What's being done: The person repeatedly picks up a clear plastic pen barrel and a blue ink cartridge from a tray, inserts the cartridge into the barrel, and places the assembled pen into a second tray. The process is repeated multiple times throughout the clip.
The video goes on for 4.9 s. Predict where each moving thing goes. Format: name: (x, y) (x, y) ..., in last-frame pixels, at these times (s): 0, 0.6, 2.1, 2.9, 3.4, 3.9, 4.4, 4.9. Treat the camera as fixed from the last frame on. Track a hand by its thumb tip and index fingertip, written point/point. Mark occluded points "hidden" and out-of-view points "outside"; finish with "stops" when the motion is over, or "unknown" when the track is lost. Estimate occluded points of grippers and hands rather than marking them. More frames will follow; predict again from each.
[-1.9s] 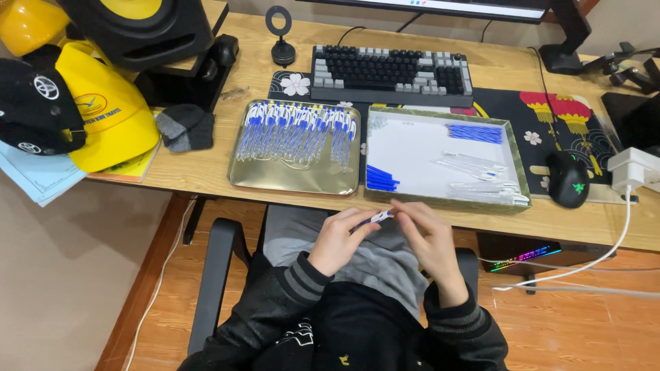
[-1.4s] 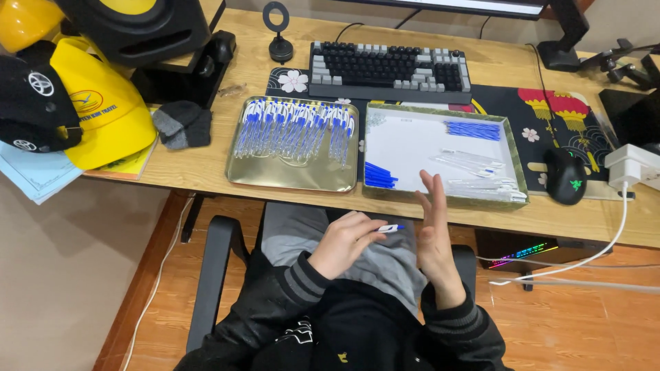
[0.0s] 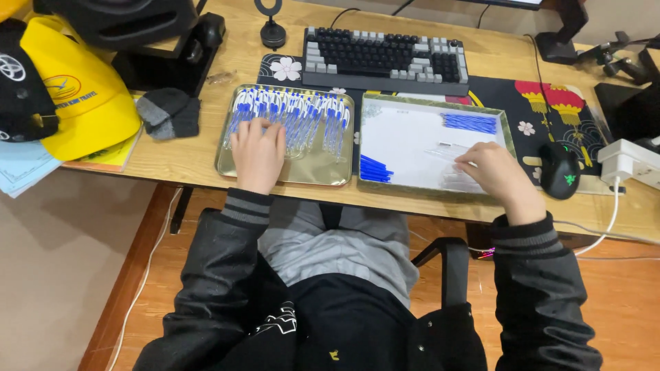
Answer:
clear pen barrel with white clip: (461, 150) (412, 158) (328, 186) (343, 208) (340, 205) (344, 203) (343, 205) (336, 202)
left hand: (283, 131)/(279, 130) (363, 173)/(367, 145) (322, 179)/(325, 173) (355, 209)/(361, 196) (354, 206)/(358, 191) (355, 206)/(360, 192) (356, 207)/(360, 196) (349, 200)/(360, 187)
right hand: (458, 165)/(457, 161) (411, 163)/(413, 152) (400, 125)/(401, 124) (366, 207)/(363, 200) (360, 202)/(353, 196) (452, 130)/(454, 132) (466, 127)/(463, 130) (467, 116)/(463, 103)

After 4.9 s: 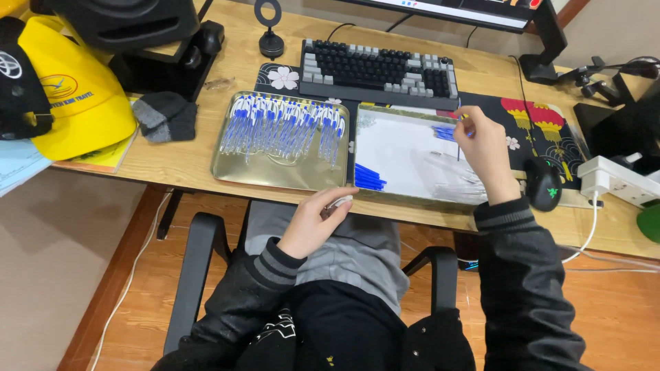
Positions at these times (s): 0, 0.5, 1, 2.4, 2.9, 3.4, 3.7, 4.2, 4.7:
thin blue ink cartridge: (459, 141) (411, 176) (391, 187) hidden hidden hidden hidden hidden hidden
blue plastic pen plunger: hidden hidden hidden (371, 154) (366, 197) (363, 196) (362, 196) (361, 197) (355, 198)
left hand: (347, 203)/(358, 190) (355, 211)/(358, 205) (359, 211)/(363, 207) (348, 204)/(350, 197) (350, 204)/(353, 196) (350, 203)/(352, 196) stops
right hand: (460, 127)/(457, 114) (397, 187)/(393, 185) (379, 195)/(384, 183) (368, 157)/(367, 150) (367, 199)/(374, 190) (363, 196)/(371, 190) (363, 195)/(370, 190) (365, 196)/(371, 190) (361, 197)/(362, 192)

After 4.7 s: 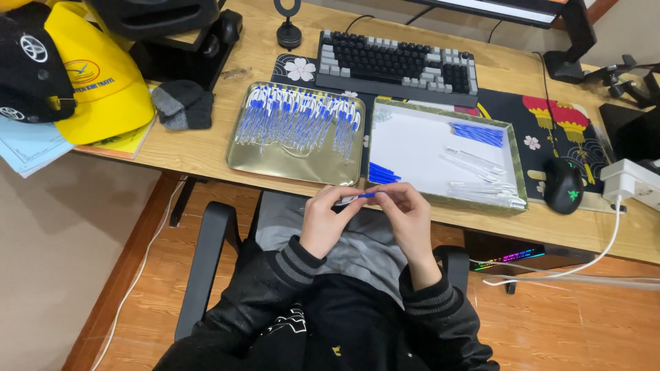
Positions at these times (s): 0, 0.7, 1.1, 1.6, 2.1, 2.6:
clear pen barrel with white clip: (345, 201) (348, 203) (348, 206) (363, 214) stops
blue plastic pen plunger: (369, 195) (365, 198) (360, 203) (382, 216) (397, 214) (389, 217)
left hand: (363, 199)/(362, 191) (368, 203)/(362, 192) (372, 211)/(365, 192) (380, 217)/(383, 212) (376, 216)/(374, 208) (375, 220)/(374, 208)
right hand: (375, 194)/(377, 188) (375, 196)/(374, 191) (365, 204)/(366, 200) (390, 218)/(414, 163) (444, 220)/(460, 169) (389, 223)/(400, 173)

